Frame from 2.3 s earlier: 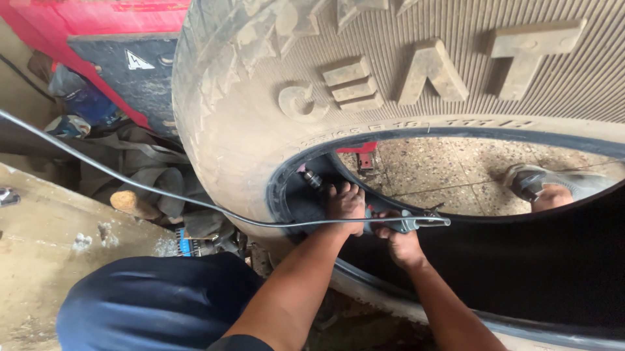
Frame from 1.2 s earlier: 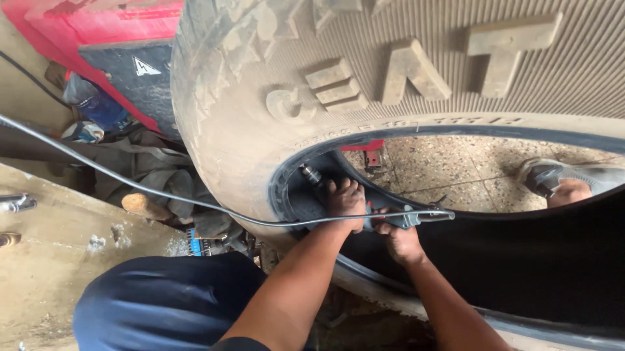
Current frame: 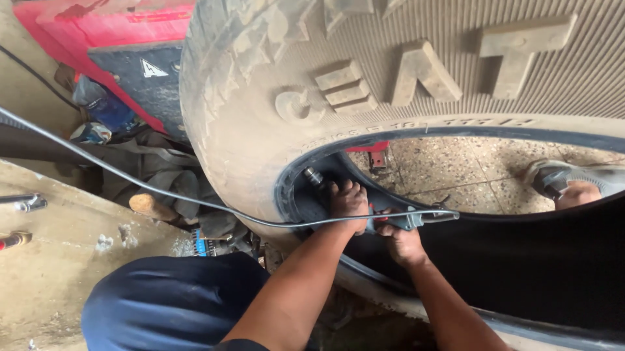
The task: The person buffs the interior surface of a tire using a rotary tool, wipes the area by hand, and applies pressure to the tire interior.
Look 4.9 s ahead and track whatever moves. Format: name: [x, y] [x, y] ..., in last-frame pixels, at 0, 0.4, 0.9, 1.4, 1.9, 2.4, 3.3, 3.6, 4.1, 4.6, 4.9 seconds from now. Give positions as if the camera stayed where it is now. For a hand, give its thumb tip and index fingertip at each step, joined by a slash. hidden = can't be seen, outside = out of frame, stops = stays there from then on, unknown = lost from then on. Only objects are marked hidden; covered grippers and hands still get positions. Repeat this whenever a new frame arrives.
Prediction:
left hand: [356, 230]/[358, 194] [357, 235]/[360, 197] [361, 241]/[362, 201] [357, 239]/[361, 197] [358, 235]/[360, 196] [360, 237]/[362, 198] [359, 235]/[362, 196] [359, 234]/[362, 195] [354, 230]/[358, 193] [355, 238]/[358, 196] [357, 243]/[360, 202]

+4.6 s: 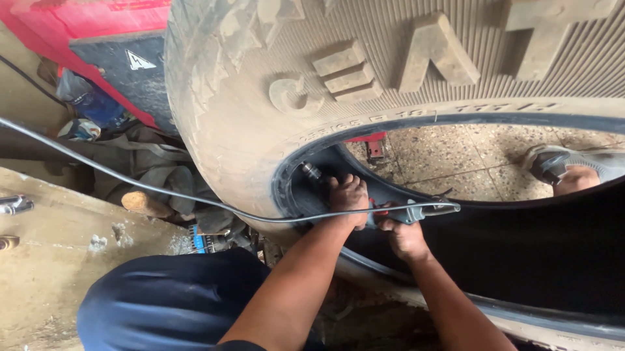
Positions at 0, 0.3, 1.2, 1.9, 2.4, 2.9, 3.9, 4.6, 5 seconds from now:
corded rotary grinder with pink tip: [367, 205] [369, 209] [370, 205] [368, 205] [366, 207] [379, 211] [372, 207] stops
left hand: [357, 228]/[359, 186] [360, 233]/[361, 191] [358, 228]/[362, 188] [356, 224]/[360, 186] [357, 229]/[359, 189] [374, 239]/[373, 195] [362, 233]/[361, 194] [360, 235]/[360, 194] [357, 235]/[359, 195]
right hand: [382, 226]/[382, 212] [387, 231]/[386, 214] [385, 227]/[383, 210] [381, 227]/[382, 210] [381, 230]/[380, 215] [399, 232]/[397, 213] [389, 228]/[389, 209] [387, 229]/[387, 211] [387, 229]/[384, 211]

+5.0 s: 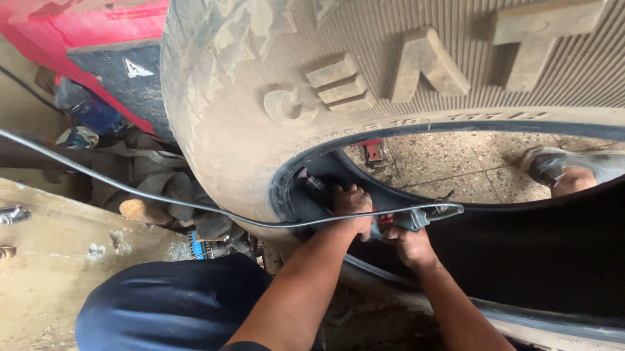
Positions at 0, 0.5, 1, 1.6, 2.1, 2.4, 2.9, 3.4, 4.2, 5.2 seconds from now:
left hand: [360, 241]/[362, 201] [374, 245]/[373, 206] [367, 241]/[368, 200] [364, 241]/[367, 202] [366, 240]/[369, 202] [372, 241]/[373, 203] [363, 239]/[366, 201] [369, 238]/[372, 201] [370, 240]/[372, 202] [364, 239]/[364, 200]
right hand: [390, 235]/[387, 217] [401, 240]/[398, 222] [393, 237]/[390, 221] [391, 239]/[387, 224] [391, 237]/[388, 221] [399, 238]/[398, 219] [390, 236]/[386, 222] [395, 238]/[390, 223] [398, 239]/[395, 222] [393, 236]/[390, 217]

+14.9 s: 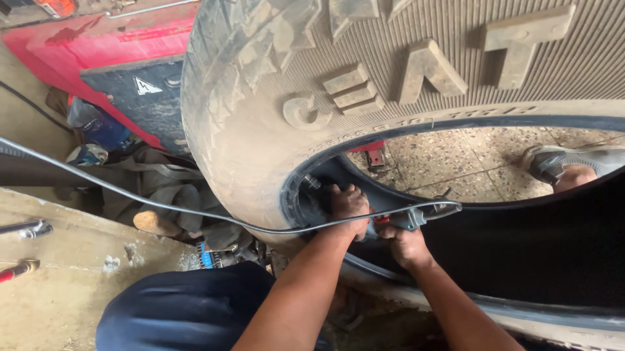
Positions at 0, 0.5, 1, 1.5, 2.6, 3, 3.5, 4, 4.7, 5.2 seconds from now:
corded rotary grinder with pink tip: [367, 212] [377, 219] [371, 215] [367, 210] [374, 214] [374, 215] [377, 215] [378, 213] [387, 226] [393, 233]
left hand: [355, 240]/[359, 202] [370, 250]/[369, 211] [364, 244]/[364, 205] [356, 239]/[359, 200] [366, 243]/[366, 203] [369, 244]/[369, 206] [370, 241]/[372, 204] [371, 240]/[375, 201] [393, 230]/[397, 220] [376, 269]/[379, 259]
right hand: [383, 234]/[382, 218] [399, 241]/[394, 223] [391, 237]/[389, 218] [386, 232]/[386, 214] [395, 235]/[392, 218] [396, 236]/[392, 220] [397, 236]/[393, 219] [396, 237]/[394, 220] [399, 254]/[400, 237] [454, 288]/[441, 248]

